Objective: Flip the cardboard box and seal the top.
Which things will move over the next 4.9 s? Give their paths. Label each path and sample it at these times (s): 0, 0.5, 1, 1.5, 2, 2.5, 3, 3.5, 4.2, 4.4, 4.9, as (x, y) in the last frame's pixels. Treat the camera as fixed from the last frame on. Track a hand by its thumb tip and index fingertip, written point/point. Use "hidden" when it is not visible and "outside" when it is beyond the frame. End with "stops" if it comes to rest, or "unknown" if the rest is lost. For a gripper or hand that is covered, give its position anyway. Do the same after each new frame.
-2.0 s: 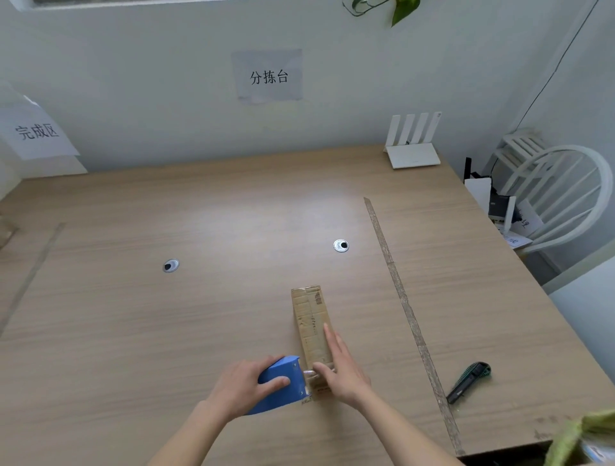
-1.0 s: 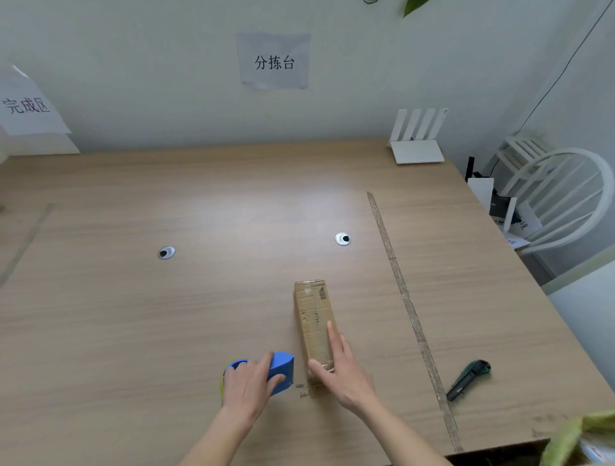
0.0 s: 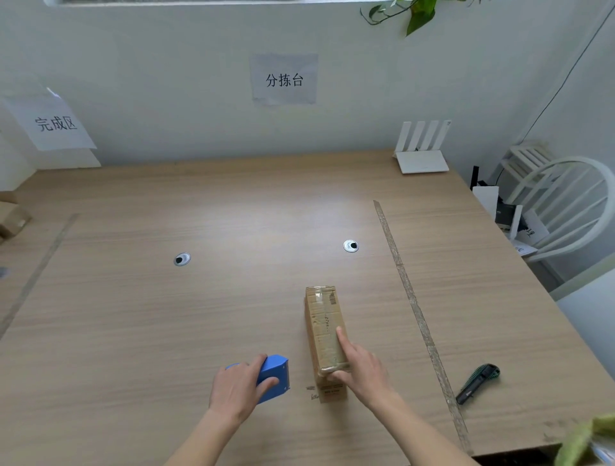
blue tape dispenser: (258, 379) (261, 378) (250, 377) (241, 382) (242, 374) (242, 377) (237, 376) (237, 376) (253, 365) (257, 343) (250, 297)
left hand: (276, 372)/(266, 355) (278, 370)/(269, 350) (268, 368)/(260, 347) (258, 374)/(250, 351) (259, 373)/(252, 350) (260, 387)/(254, 363) (316, 339)/(306, 319) (311, 349)/(301, 328) (265, 371)/(262, 347) (274, 359)/(269, 331) (267, 303)/(265, 259)
right hand: (329, 374)/(341, 324) (339, 382)/(338, 329) (313, 365)/(332, 332) (369, 346)/(338, 315) (323, 353)/(339, 326) (314, 346)/(333, 319) (330, 344)/(327, 311) (335, 337)/(336, 308) (336, 333)/(335, 305) (311, 322)/(308, 293) (291, 282)/(285, 282)

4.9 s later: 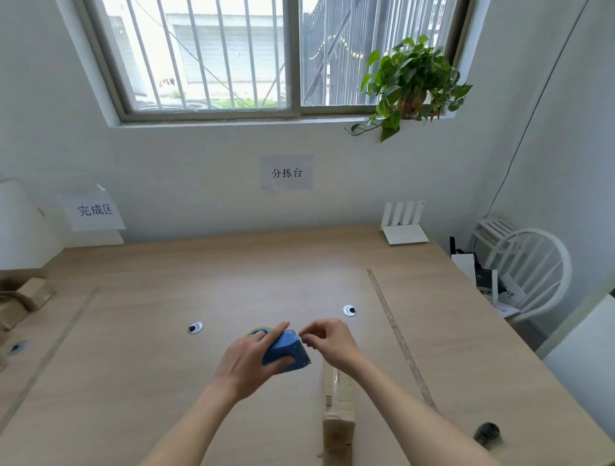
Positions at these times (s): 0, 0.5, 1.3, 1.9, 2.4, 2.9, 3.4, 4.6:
blue tape dispenser: (277, 350) (286, 412) (290, 414) (291, 421) (297, 417) stops
left hand: (288, 356)/(285, 320) (306, 405)/(306, 374) (309, 409)/(308, 386) (309, 412)/(311, 390) (317, 410)/(315, 388) (316, 409)/(316, 388) (314, 409)/(315, 388) (317, 413)/(311, 394)
right hand: (305, 339)/(300, 339) (347, 401)/(346, 401) (350, 421)/(347, 416) (359, 420)/(354, 416) (361, 420)/(358, 414) (359, 422)/(357, 417) (374, 418)/(374, 411) (333, 409)/(348, 378)

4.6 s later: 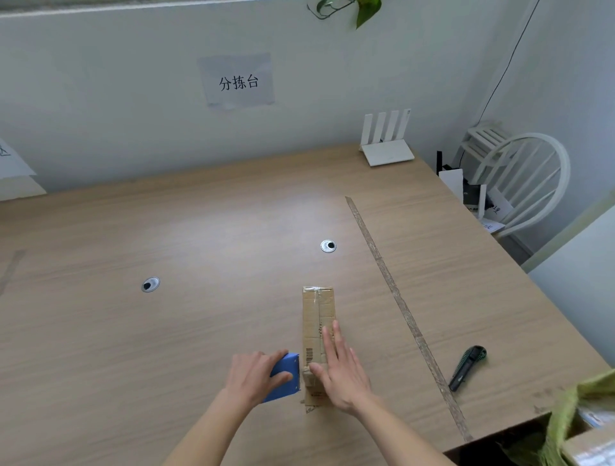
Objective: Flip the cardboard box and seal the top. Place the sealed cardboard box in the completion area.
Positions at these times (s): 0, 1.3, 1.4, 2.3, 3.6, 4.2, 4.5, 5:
narrow brown cardboard box: (319, 344) (317, 340) (316, 340) (322, 344) (323, 338) (299, 213) (241, 165) outside
blue tape dispenser: (270, 377) (232, 405) (232, 404) (228, 407) (228, 407) hidden hidden hidden
left hand: (292, 374)/(287, 348) (249, 460)/(250, 407) (254, 458)/(249, 410) (317, 380)/(313, 347) (321, 351)/(300, 321) (275, 237)/(286, 233) (276, 194)/(203, 177) (15, 295)/outside
right hand: (313, 363)/(328, 326) (289, 363)/(323, 331) (289, 368)/(325, 325) (320, 381)/(327, 330) (341, 327)/(337, 306) (317, 193)/(313, 215) (292, 164)/(287, 169) (35, 245)/(57, 191)

